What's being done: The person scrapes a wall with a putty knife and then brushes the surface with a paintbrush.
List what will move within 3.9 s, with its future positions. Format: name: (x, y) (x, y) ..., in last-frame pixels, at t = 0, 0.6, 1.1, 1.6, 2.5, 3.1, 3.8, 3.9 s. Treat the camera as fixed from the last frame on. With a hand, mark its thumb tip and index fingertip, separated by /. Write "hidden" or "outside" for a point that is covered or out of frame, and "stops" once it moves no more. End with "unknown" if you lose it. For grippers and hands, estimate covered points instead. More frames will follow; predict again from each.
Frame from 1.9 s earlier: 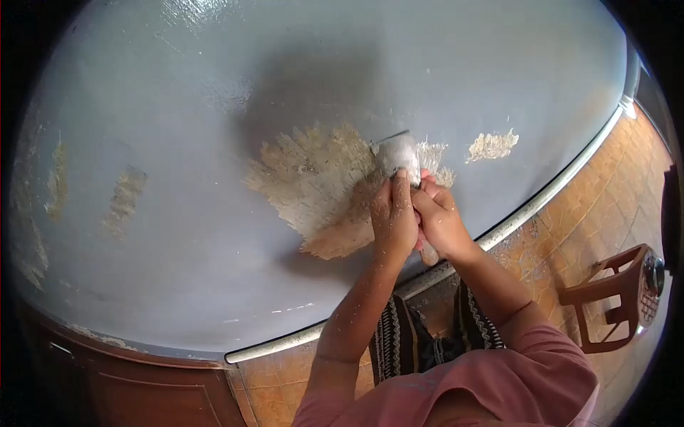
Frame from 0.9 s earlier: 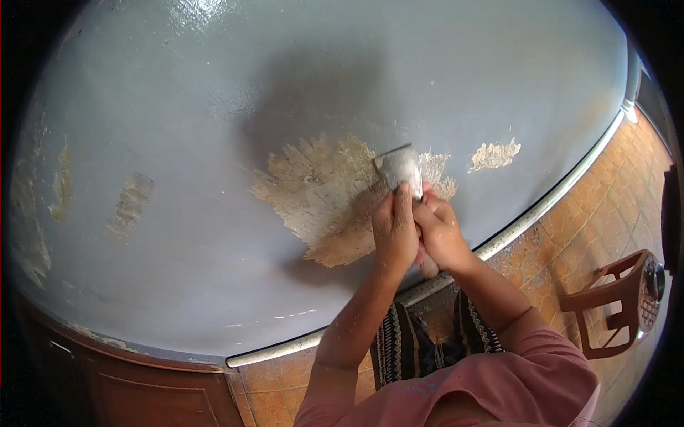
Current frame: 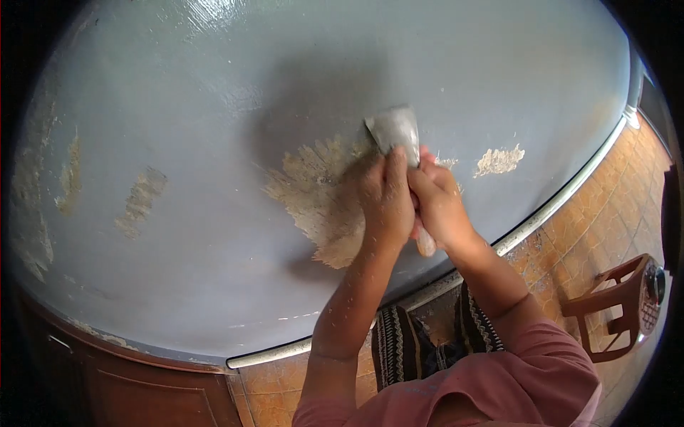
metal putty knife with wooden handle: (400, 145) (405, 148) (411, 181) (425, 184) (418, 175) (422, 180) (422, 183) (420, 193)
left hand: (397, 149)/(419, 152) (404, 152)/(424, 156) (408, 176)/(422, 178) (424, 184)/(438, 189) (420, 179)/(433, 184) (422, 184)/(438, 188) (422, 188)/(434, 189) (419, 191)/(432, 190)
right hand: (410, 170)/(404, 196) (412, 172)/(410, 200) (415, 201)/(416, 225) (430, 205)/(427, 226) (425, 198)/(424, 224) (427, 203)/(423, 225) (427, 206)/(425, 229) (427, 209)/(424, 231)

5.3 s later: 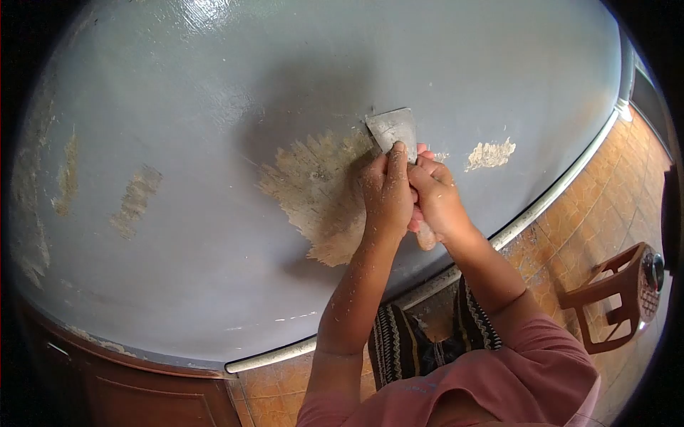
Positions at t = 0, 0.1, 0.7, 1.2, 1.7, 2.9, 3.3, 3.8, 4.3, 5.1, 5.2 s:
metal putty knife with wooden handle: (399, 143) (408, 160) (414, 170) (413, 175) (415, 167) (417, 163) (420, 178) (422, 174) (424, 180) (413, 133) (416, 143)
left hand: (402, 150)/(419, 155) (408, 165)/(422, 167) (415, 174)/(433, 177) (412, 175)/(425, 180) (416, 170)/(434, 180) (418, 171)/(434, 176) (422, 180)/(436, 183) (425, 178)/(439, 181) (425, 183)/(437, 183) (415, 136)/(431, 139) (417, 146)/(435, 152)
right hand: (410, 174)/(413, 199) (416, 185)/(419, 208) (423, 193)/(422, 217) (419, 193)/(418, 216) (423, 189)/(418, 212) (424, 188)/(423, 211) (427, 200)/(426, 221) (429, 193)/(431, 216) (430, 199)/(428, 220) (422, 166)/(422, 191) (425, 168)/(424, 192)

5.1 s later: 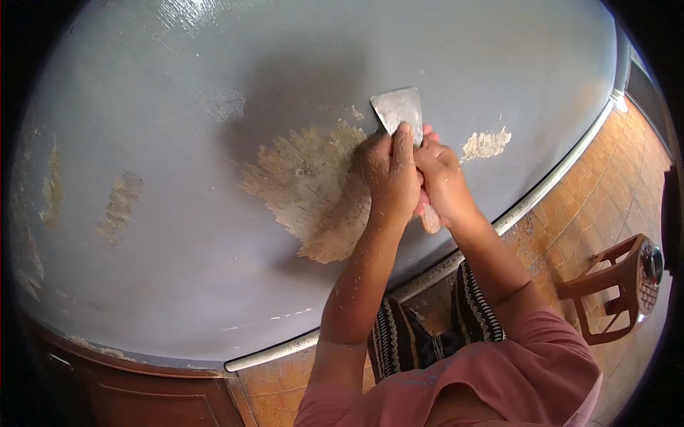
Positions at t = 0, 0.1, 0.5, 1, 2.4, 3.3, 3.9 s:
metal putty knife with wooden handle: (404, 124) (408, 135) (405, 143) (397, 159) (393, 163) (376, 127) (386, 138)
left hand: (406, 127)/(423, 130) (409, 138)/(428, 143) (406, 147)/(421, 150) (398, 161)/(417, 163) (394, 163)/(411, 163) (381, 131)/(402, 132) (386, 144)/(407, 145)
right hand: (414, 159)/(415, 185) (418, 161)/(417, 186) (415, 170)/(417, 197) (406, 183)/(407, 209) (401, 181)/(402, 210) (386, 158)/(389, 187) (395, 164)/(391, 191)

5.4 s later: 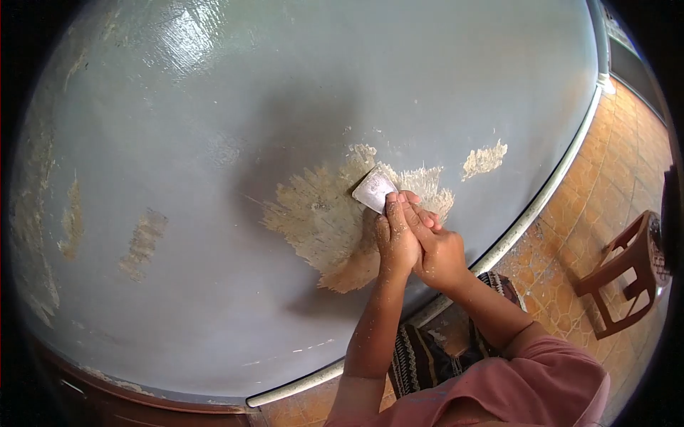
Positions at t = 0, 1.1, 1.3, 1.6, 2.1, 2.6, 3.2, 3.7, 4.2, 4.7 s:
metal putty knife with wooden handle: (379, 194) (376, 184) (381, 198) (380, 191) (385, 188) (387, 194) (383, 178) (383, 185) (388, 193) (383, 171)
left hand: (391, 195)/(416, 198) (386, 183)/(414, 192) (397, 192)/(420, 199) (396, 188)/(418, 195) (399, 181)/(424, 189) (401, 189)/(424, 194) (398, 173)/(422, 180) (399, 178)/(420, 184) (402, 185)/(426, 192) (401, 167)/(423, 173)
right hand: (413, 242)/(405, 205) (412, 236)/(404, 197) (417, 242)/(410, 200) (413, 237)/(406, 207) (420, 232)/(414, 194) (423, 238)/(416, 198) (418, 225)/(411, 188) (417, 231)/(410, 193) (423, 235)/(417, 198) (422, 225)/(413, 187)

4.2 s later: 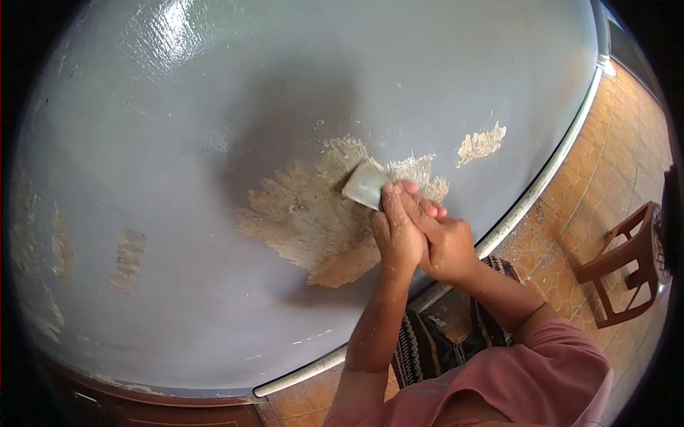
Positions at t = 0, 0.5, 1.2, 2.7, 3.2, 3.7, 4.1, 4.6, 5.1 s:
metal putty knife with wooden handle: (372, 189) (365, 165) (377, 186) (357, 172) (348, 210) (308, 203) (308, 213) (275, 188) (282, 204)
left hand: (387, 180)/(415, 186) (384, 161)/(410, 166) (393, 183)/(419, 189) (371, 171)/(406, 169) (344, 218)/(371, 199) (298, 210)/(340, 200) (304, 216)/(340, 210) (278, 196)/(321, 184) (281, 205)/(315, 196)
right hand: (413, 233)/(404, 194) (411, 222)/(399, 181) (416, 234)/(407, 196) (404, 220)/(390, 179) (365, 233)/(362, 244) (325, 232)/(327, 245) (325, 240)/(325, 262) (292, 218)/(297, 243) (296, 226)/(303, 253)

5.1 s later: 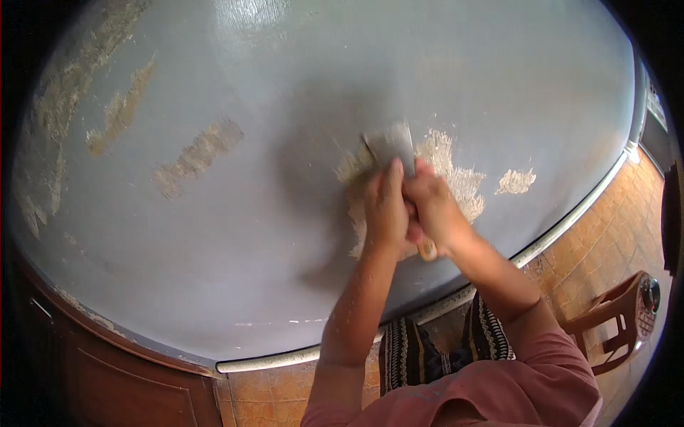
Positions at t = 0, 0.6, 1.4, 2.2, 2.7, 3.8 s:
metal putty knife with wooden handle: (397, 158) (397, 163) (421, 139) (437, 169) (437, 159) (448, 168)
left hand: (396, 158)/(416, 164) (394, 165)/(419, 164) (422, 145)/(436, 146) (435, 172)/(448, 172) (435, 162)/(450, 165) (447, 167)/(461, 171)
right hand: (406, 177)/(404, 200) (405, 185)/(405, 208) (430, 170)/(430, 195) (441, 189)/(440, 212) (443, 181)/(441, 204) (453, 189)/(451, 213)

